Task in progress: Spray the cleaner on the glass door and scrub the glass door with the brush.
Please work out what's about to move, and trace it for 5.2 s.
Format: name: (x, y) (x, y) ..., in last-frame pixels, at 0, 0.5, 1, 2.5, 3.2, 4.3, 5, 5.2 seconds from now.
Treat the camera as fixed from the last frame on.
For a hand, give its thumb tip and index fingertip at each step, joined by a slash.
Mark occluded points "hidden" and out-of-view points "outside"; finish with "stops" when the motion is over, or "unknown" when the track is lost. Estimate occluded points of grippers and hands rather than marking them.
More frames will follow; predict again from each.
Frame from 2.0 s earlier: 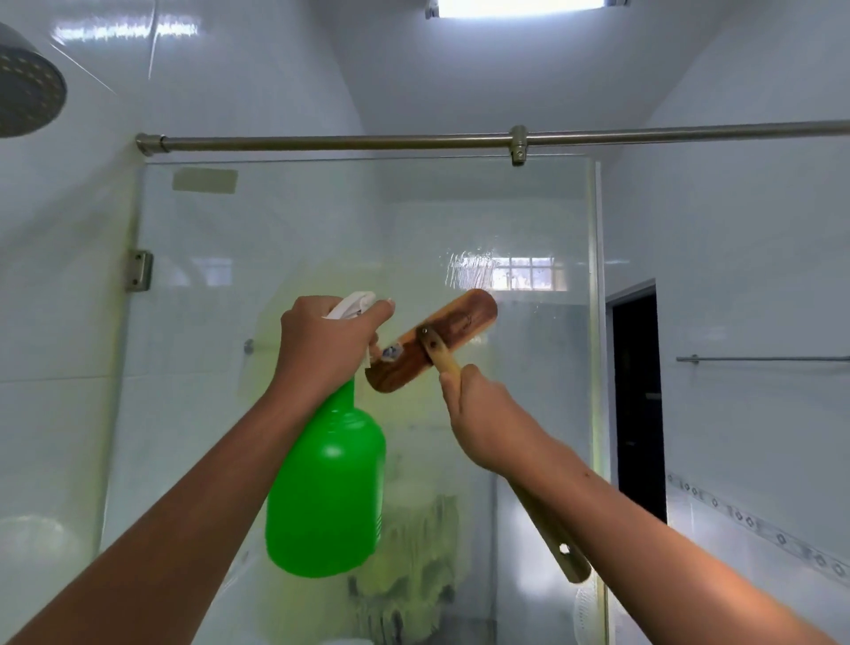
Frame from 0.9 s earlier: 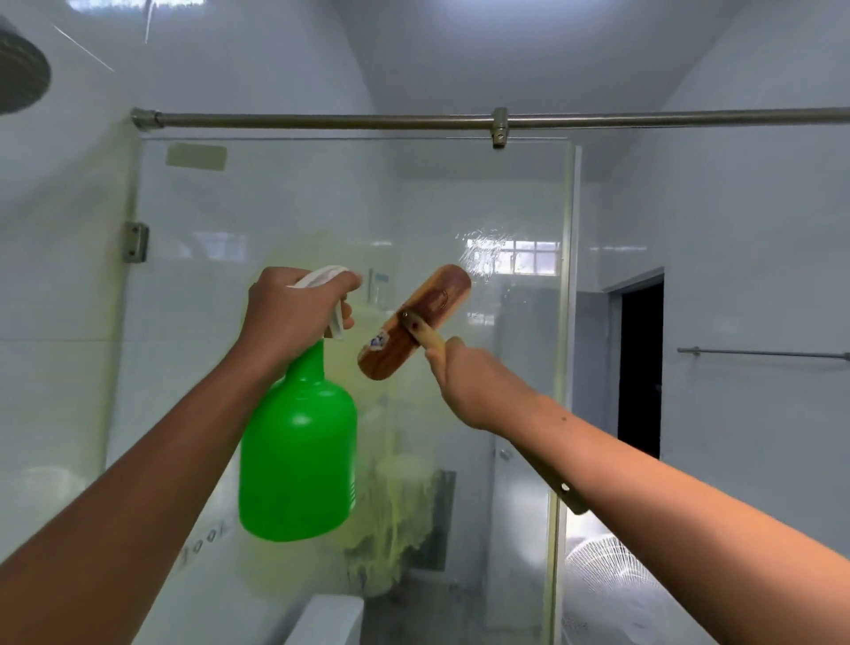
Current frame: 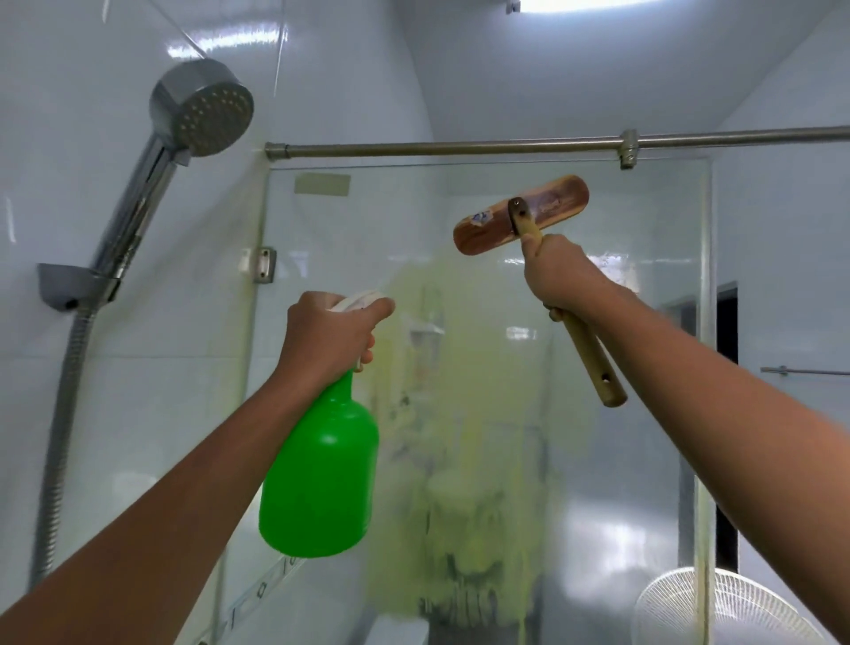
green spray bottle: (324, 452) (295, 450) (281, 459) (307, 481) (315, 487) (247, 533) (227, 532) (232, 539)
wooden scrub brush with yellow bristles: (529, 231) (482, 212) (440, 223) (528, 227) (477, 388) (437, 260) (376, 350) (385, 387)
left hand: (389, 302)/(373, 327) (359, 296)/(351, 321) (344, 305)/(338, 328) (394, 336)/(378, 362) (390, 343)/(380, 366) (334, 382)/(318, 405) (307, 374)/(297, 395) (312, 379)/(304, 401)
right hand: (526, 231)/(536, 264) (484, 223)/(495, 243) (451, 236)/(454, 239) (523, 232)/(545, 261) (485, 399)/(514, 405) (436, 263)/(456, 285) (378, 361)/(405, 368) (389, 398)/(418, 402)

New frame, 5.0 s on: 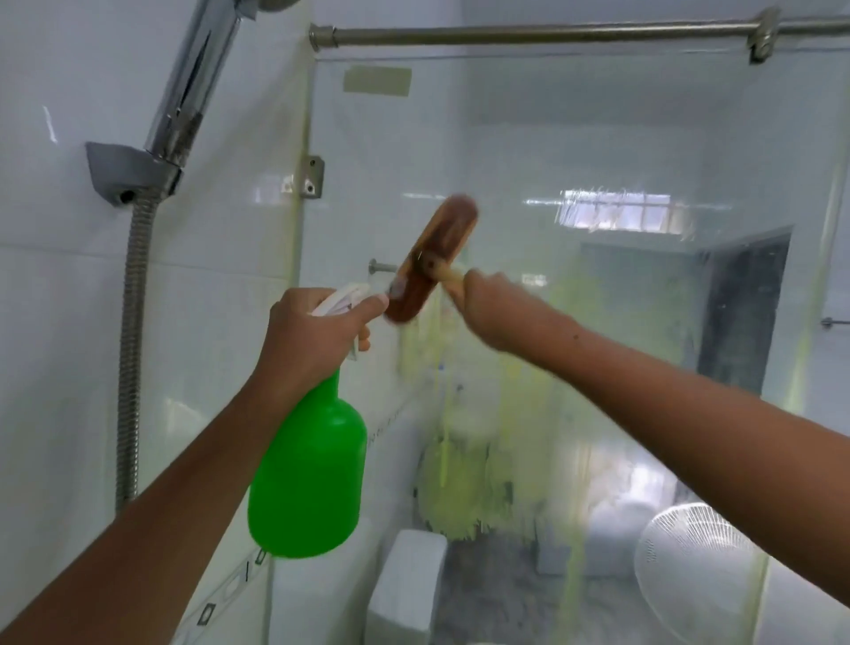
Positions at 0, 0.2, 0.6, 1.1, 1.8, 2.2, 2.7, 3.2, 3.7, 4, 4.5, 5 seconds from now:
green spray bottle: (312, 452) (317, 459) (318, 466) (299, 467) (301, 470) (324, 481) (304, 491) (410, 524) (435, 505) (438, 494) (479, 491) (525, 526)
wooden scrub brush with yellow bristles: (446, 274) (456, 314) (452, 373) (437, 357) (457, 249) (462, 377) (491, 351) (594, 232) (590, 234) (543, 408) (609, 376) (742, 237)
left hand: (386, 293)/(374, 316) (391, 299)/(380, 323) (392, 312)/(382, 327) (382, 303)/(367, 318) (380, 312)/(370, 334) (397, 323)/(388, 340) (393, 325)/(382, 337) (502, 364)/(479, 387) (515, 347)/(494, 372) (507, 334)/(491, 354) (561, 324)/(545, 342) (620, 371)/(593, 400)
right hand: (451, 286)/(475, 296) (463, 326)/(490, 332) (464, 378)/(489, 372) (446, 364)/(472, 356) (463, 259)/(482, 274) (474, 391)/(498, 389) (501, 362)/(530, 377) (595, 236)/(596, 269) (590, 231)/(588, 265) (543, 418)/(542, 435) (609, 384)/(605, 417) (745, 221)/(724, 281)

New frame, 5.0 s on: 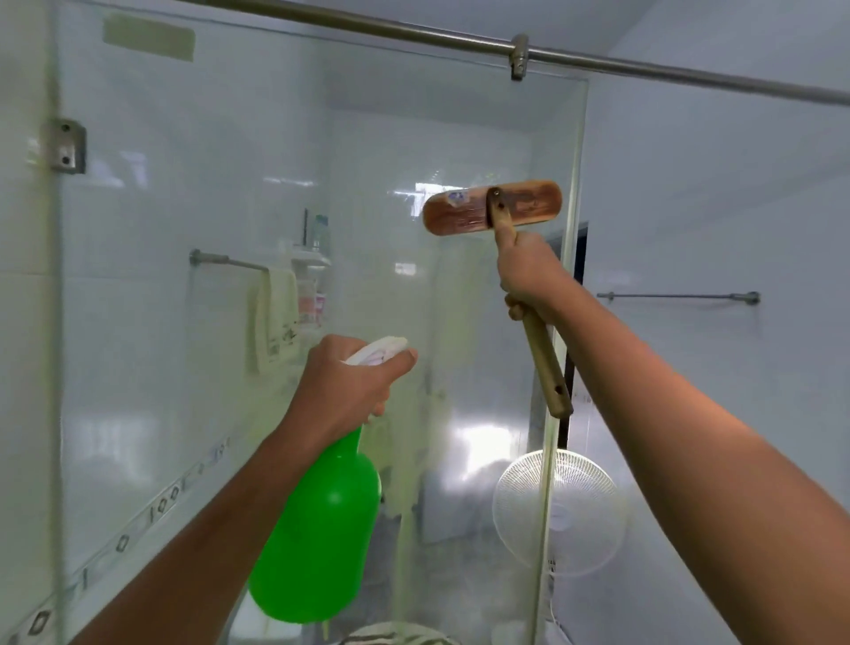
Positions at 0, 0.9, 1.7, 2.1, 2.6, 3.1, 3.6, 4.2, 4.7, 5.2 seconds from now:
green spray bottle: (323, 508) (357, 464) (381, 423) (326, 432) (256, 542) (195, 537) (99, 528) (47, 600) outside outside
wooden scrub brush with yellow bristles: (502, 226) (489, 260) (523, 171) (469, 251) (439, 258) (345, 344) (297, 281) (234, 352) (292, 326) (272, 343)
left hand: (408, 348)/(389, 377) (426, 313)/(413, 332) (446, 267)/(432, 295) (400, 272)/(389, 292) (355, 376)/(333, 421) (260, 369)/(256, 398) (181, 344)/(176, 379) (144, 393)/(138, 429) (182, 474)/(167, 520) (190, 483)/(181, 521)
right hand: (501, 212)/(496, 263) (485, 255)/(479, 292) (518, 158)/(512, 198) (465, 250)/(472, 279) (434, 258)/(436, 295) (344, 355)/(361, 381) (298, 297)/(315, 300) (230, 364)/(264, 367) (288, 333)/(291, 366) (271, 344)/(266, 385)

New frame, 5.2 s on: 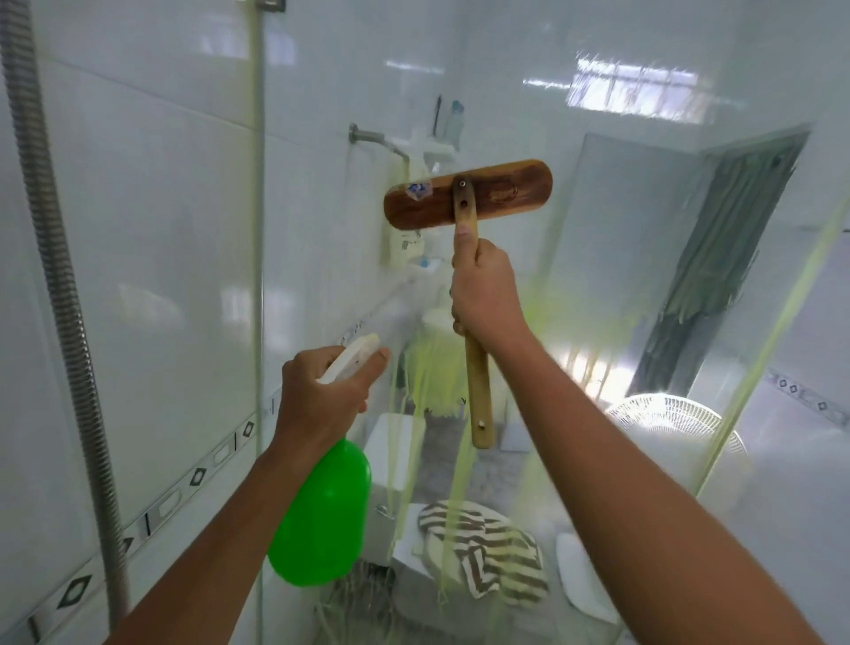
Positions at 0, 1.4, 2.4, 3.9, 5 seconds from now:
green spray bottle: (325, 487) (318, 508) (407, 501) (434, 501) (535, 507)
wooden scrub brush with yellow bristles: (466, 221) (439, 404) (578, 267) (541, 379) (677, 344)
left hand: (382, 347)/(373, 380) (371, 362)/(367, 387) (477, 357)/(453, 402) (490, 359)/(478, 388) (583, 386)/(566, 416)
right hand: (466, 221)/(453, 266) (437, 418)/(423, 436) (580, 263)/(561, 312) (539, 387)/(515, 413) (676, 347)/(652, 393)

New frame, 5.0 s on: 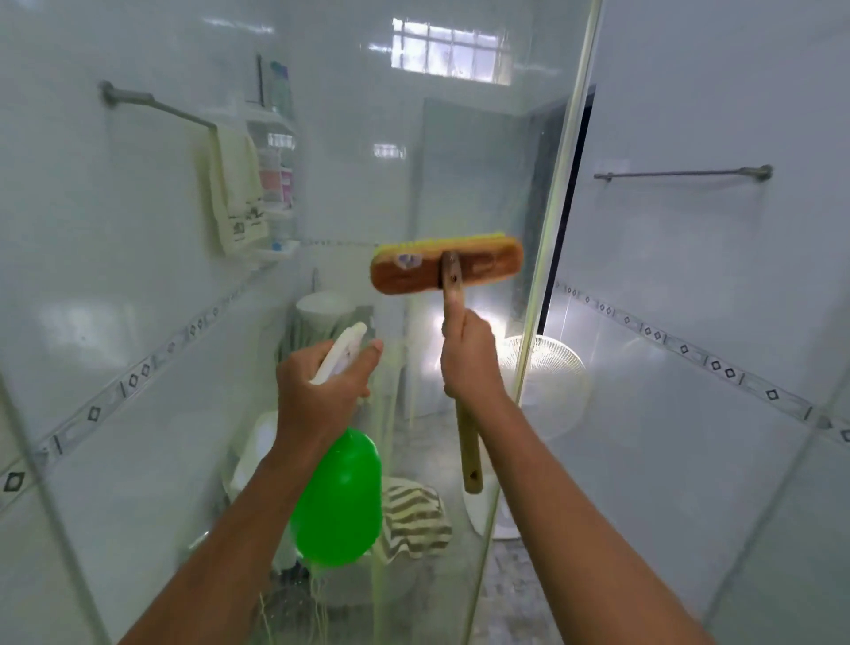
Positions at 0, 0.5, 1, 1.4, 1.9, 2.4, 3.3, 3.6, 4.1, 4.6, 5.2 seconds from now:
green spray bottle: (339, 472) (298, 480) (249, 530) (214, 625) (178, 620) (105, 633) (113, 638) (177, 641) outside (295, 641) (338, 579)
wooden scrub brush with yellow bristles: (453, 286) (413, 265) (366, 419) (339, 253) (291, 477) (231, 335) (266, 492) (336, 459) (417, 366) (380, 529) (416, 500)
left hand: (373, 343)/(364, 375) (335, 340)/(331, 375) (300, 382)/(296, 412) (273, 459)/(265, 500) (217, 462)/(213, 497) (148, 469)/(144, 500) (167, 471)/(165, 493) (240, 481)/(235, 510) (333, 506)/(309, 552) (320, 499)/(311, 522) (371, 450)/(354, 470)
right hand: (451, 289)/(441, 336) (409, 270)/(397, 313) (364, 427)/(351, 450) (338, 258)/(335, 307) (289, 486)/(287, 509) (226, 353)/(224, 386) (258, 505)/(266, 518) (333, 469)/(327, 486) (418, 376)/(413, 413) (379, 540)/(374, 547) (418, 504)/(403, 528)

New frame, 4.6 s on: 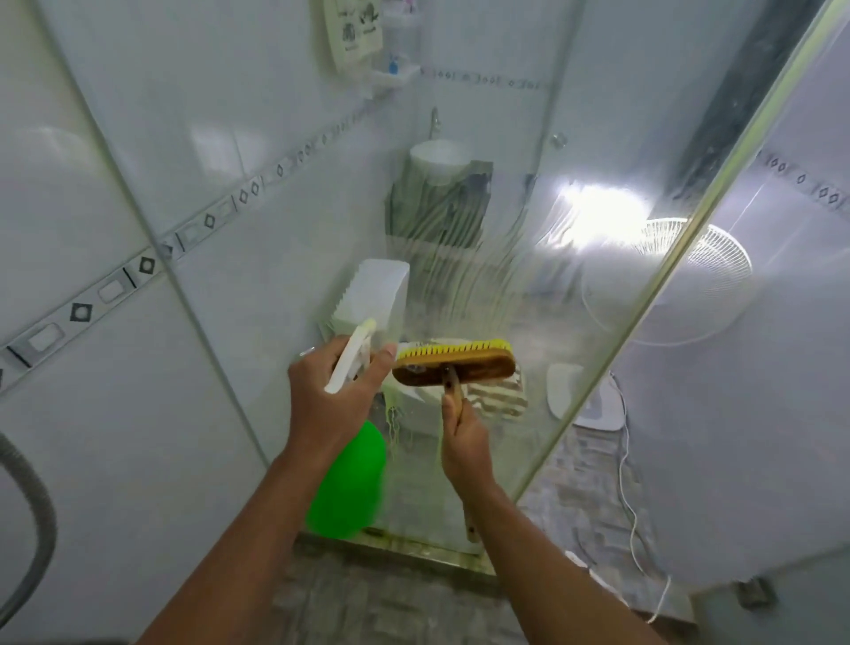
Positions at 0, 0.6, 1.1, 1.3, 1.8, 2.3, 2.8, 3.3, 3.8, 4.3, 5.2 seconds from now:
green spray bottle: (351, 460) (396, 422) (438, 376) (442, 337) (412, 315) (381, 359) (325, 434) (294, 425) (246, 474) (224, 454) (246, 475)
wooden scrub brush with yellow bristles: (453, 387) (496, 370) (625, 146) (585, 240) outside (481, 324) (522, 65) (410, 347) (360, 220) (332, 356) (376, 426)
left hand: (390, 342)/(379, 362) (452, 302)/(430, 321) (515, 233)/(486, 261) (531, 162)/(511, 203) (509, 130)/(475, 191) (454, 214)/(430, 248) (389, 301)/(372, 345) (339, 310)/(321, 346) (307, 372)/(289, 397) (266, 359)/(254, 379) (296, 383)/(277, 397)
right hand: (449, 396)/(444, 400) (497, 374)/(477, 392) (616, 161)/(580, 219) (578, 250)/(544, 288) outside (482, 330)/(461, 355) (511, 93)/(497, 166) (405, 354)/(400, 371) (354, 237)/(350, 274) (323, 366)/(332, 376) (370, 432)/(363, 454)

